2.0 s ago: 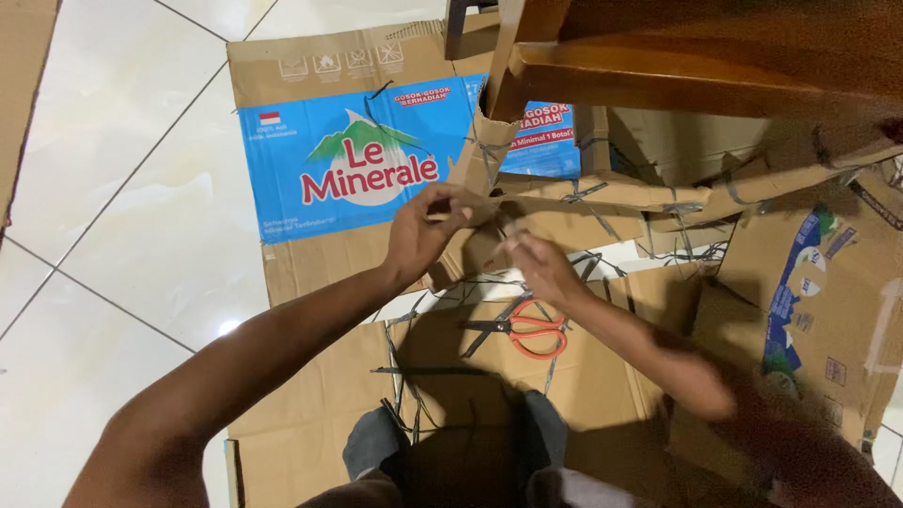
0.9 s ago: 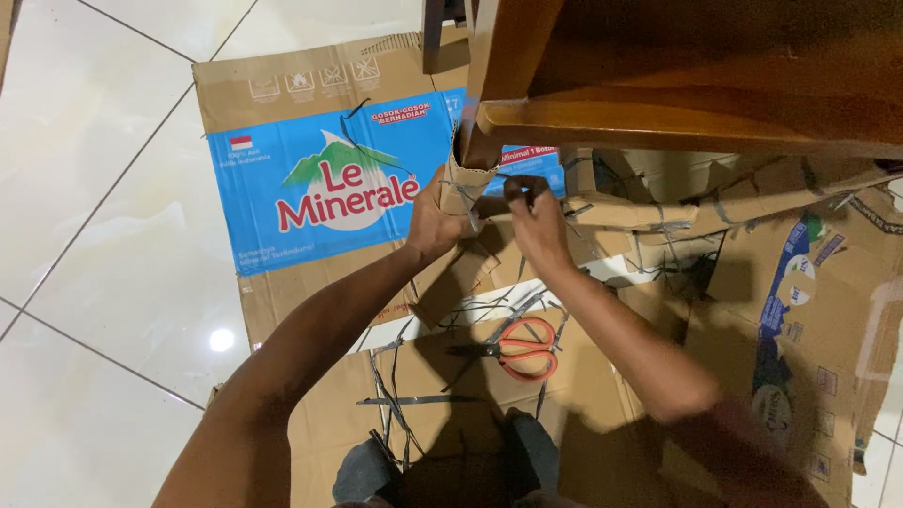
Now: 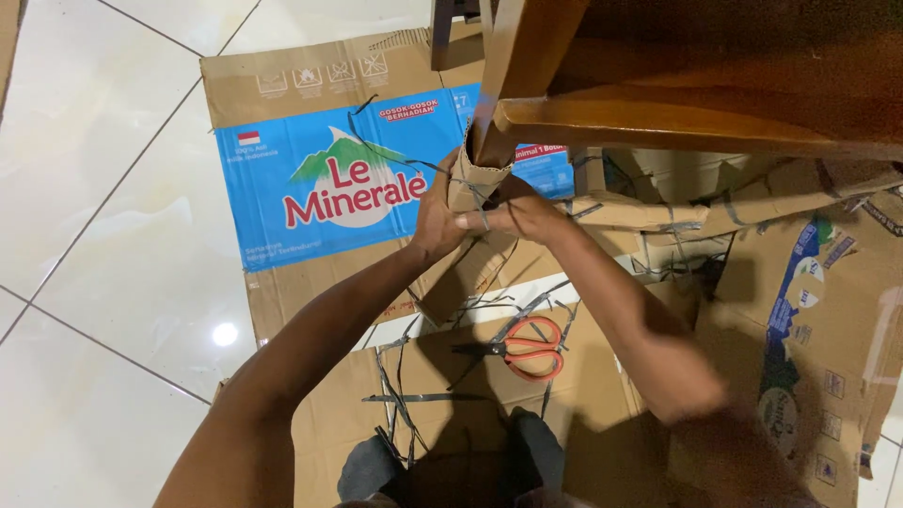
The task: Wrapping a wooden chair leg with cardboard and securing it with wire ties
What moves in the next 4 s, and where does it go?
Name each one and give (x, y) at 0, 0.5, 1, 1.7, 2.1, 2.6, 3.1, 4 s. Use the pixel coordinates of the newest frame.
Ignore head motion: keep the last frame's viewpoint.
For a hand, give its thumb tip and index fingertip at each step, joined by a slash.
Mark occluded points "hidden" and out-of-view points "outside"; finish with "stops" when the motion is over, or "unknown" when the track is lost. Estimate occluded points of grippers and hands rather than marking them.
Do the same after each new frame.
dark plastic tie strip: (483, 219) (484, 215) (456, 215) (461, 231) (462, 237) (462, 253) (452, 242) (452, 236)
left hand: (494, 208)/(461, 149) (484, 226)/(446, 153) (440, 190)/(445, 194) (470, 252)/(468, 259) (471, 253)/(469, 260) (462, 254)/(467, 258) (463, 258)/(464, 261) (450, 233)/(445, 245)
right hand: (481, 214)/(485, 184) (451, 223)/(455, 189) (446, 217)/(451, 187) (476, 220)/(493, 218) (480, 258)/(472, 244) (467, 299)/(459, 296) (455, 232)/(451, 220) (461, 244)/(456, 238)

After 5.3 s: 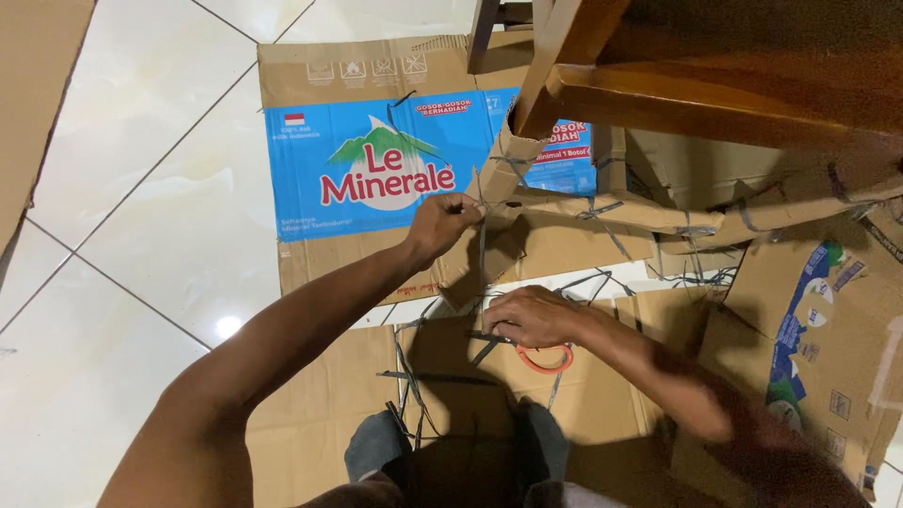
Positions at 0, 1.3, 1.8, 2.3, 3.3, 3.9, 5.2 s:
dark plastic tie strip: (483, 216) (475, 205) (486, 203) (482, 209) (486, 196) (486, 201) (482, 204)
left hand: (481, 210)/(482, 212) (470, 192)/(473, 205) (484, 202)/(486, 208) (480, 217)/(488, 205) (465, 183)/(456, 192) (465, 149)/(469, 173) (469, 186)/(474, 207)
right hand: (496, 327)/(489, 333) (486, 214)/(487, 216) (495, 209)/(493, 220) (488, 219)/(489, 223) (512, 217)/(501, 209) (508, 223)/(494, 213) (504, 211)/(489, 196)

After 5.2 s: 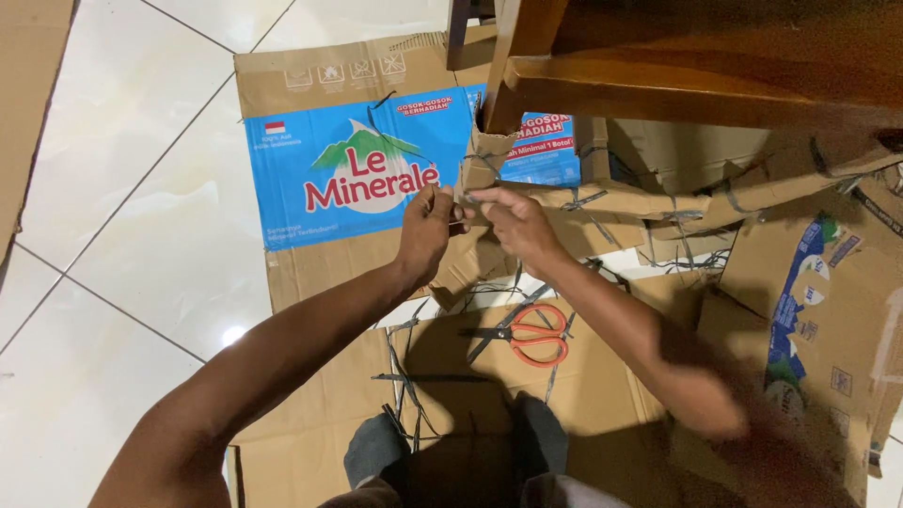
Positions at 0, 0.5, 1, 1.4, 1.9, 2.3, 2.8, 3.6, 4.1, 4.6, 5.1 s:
dark plastic tie strip: (463, 202) (460, 198) (471, 194) (470, 195) (468, 195) (462, 199) (462, 200) (471, 201) (473, 206) (468, 214) (461, 220)
left hand: (448, 185)/(454, 206) (447, 202)/(460, 187) (462, 204)/(465, 198) (462, 207)/(461, 201) (460, 204)/(459, 196) (456, 203)/(456, 200) (458, 206)/(463, 202) (458, 195)/(457, 189) (454, 198)/(458, 193) (466, 197)/(462, 194) (467, 218)/(468, 222)
right hand: (485, 208)/(469, 194) (469, 206)/(465, 203) (477, 202)/(479, 202) (477, 201)/(475, 201) (477, 204)/(475, 207) (472, 213)/(469, 208) (472, 209)/(466, 203) (489, 228)/(489, 234) (483, 239)/(488, 251) (467, 268)/(477, 280) (461, 318)/(471, 325)

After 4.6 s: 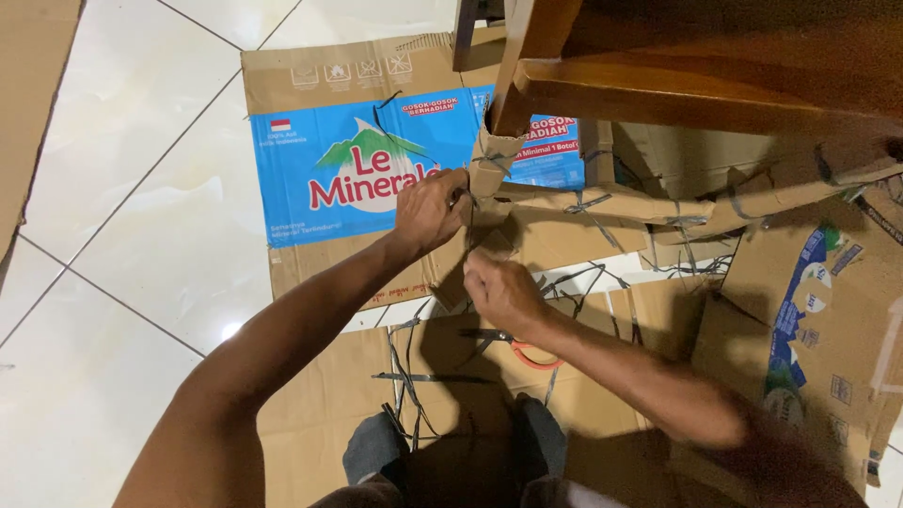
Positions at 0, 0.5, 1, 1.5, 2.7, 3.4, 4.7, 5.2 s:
orange-handled scissors: (519, 343) (519, 343) (509, 335) (510, 342) (506, 280) (495, 269) (512, 337) (512, 337)
dark plastic tie strip: (470, 214) (462, 220) (461, 213) (460, 211) (460, 211) (464, 198) (484, 200) (484, 200)
short dark tie offcut: hidden hidden hidden hidden hidden hidden (496, 249) (497, 229)
left hand: (467, 198)/(464, 194) (468, 218)/(469, 222) (456, 220)/(454, 230) (450, 222)/(449, 234) (448, 227)/(448, 235) (446, 229)/(449, 238) (480, 235)/(475, 228) (498, 218)/(488, 194)
right hand: (467, 268)/(477, 281) (461, 318)/(470, 325) (540, 348)/(527, 328) (545, 342)/(532, 324) (499, 292)/(502, 285) (485, 272)/(495, 273) (511, 284)/(509, 288) (501, 253)/(493, 238)

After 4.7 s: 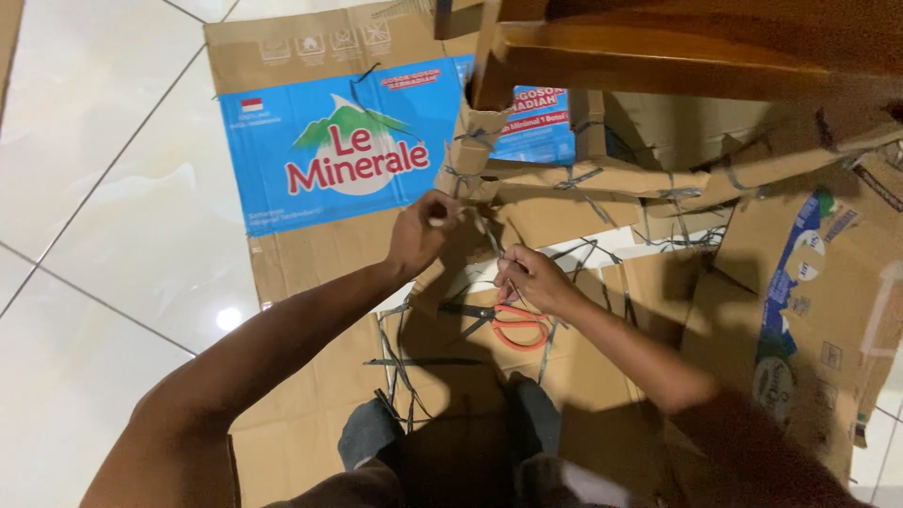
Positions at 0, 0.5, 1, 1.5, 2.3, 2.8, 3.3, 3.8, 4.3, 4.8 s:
orange-handled scissors: (502, 319) (502, 319) (502, 319) (502, 319) (502, 319) (519, 333) (605, 273) (680, 301) (630, 321) (632, 310)
short dark tie offcut: (483, 230) (484, 209) (473, 219) (491, 241) (509, 257) hidden hidden hidden hidden hidden
left hand: (465, 216)/(460, 209) (484, 197)/(473, 172) (462, 196)/(465, 195) (467, 200)/(462, 196) (456, 200)/(448, 188) (416, 244)/(414, 216) (424, 241)/(428, 226) (465, 319)/(479, 310) (434, 331)/(454, 309) (416, 311)/(416, 300)
right hand: (499, 265)/(498, 269) (488, 232)/(480, 217) (487, 239)/(477, 222) (521, 274)/(502, 252) (544, 350)/(534, 337) (546, 364)/(546, 360) (620, 308)/(622, 305) (671, 352)/(677, 357) (628, 376)/(637, 375) (499, 399)/(481, 374)

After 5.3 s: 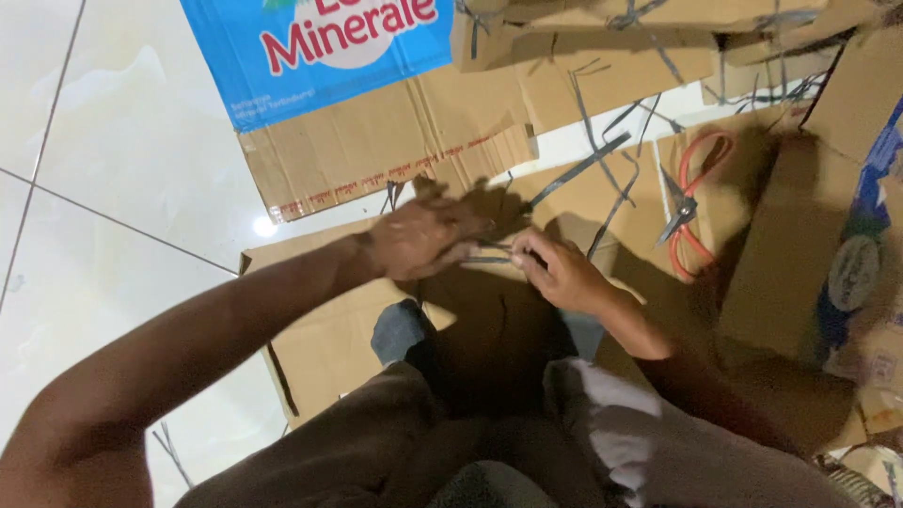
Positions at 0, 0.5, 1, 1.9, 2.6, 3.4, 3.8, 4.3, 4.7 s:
thin dark plastic tie strip: (494, 246) (530, 205) (569, 132) (487, 65) (479, 73) (470, 64) (472, 68) (474, 76) (472, 86)
left hand: (483, 250)/(473, 241) (467, 235)/(453, 240) (468, 139)/(466, 115) (498, 61)/outside (455, 30)/outside (449, 37)/(457, 62) (454, 50)/(463, 66) (472, 80)/(475, 99) (471, 90)/(472, 101)
right hand: (517, 261)/(516, 255) (587, 206)/(579, 207) (638, 134)/(633, 124) (469, 68)/(484, 71) (452, 68)/(477, 69) (450, 70)/(477, 72) (484, 86)/(483, 78) (471, 113)/(464, 101) (470, 136)/(469, 132)

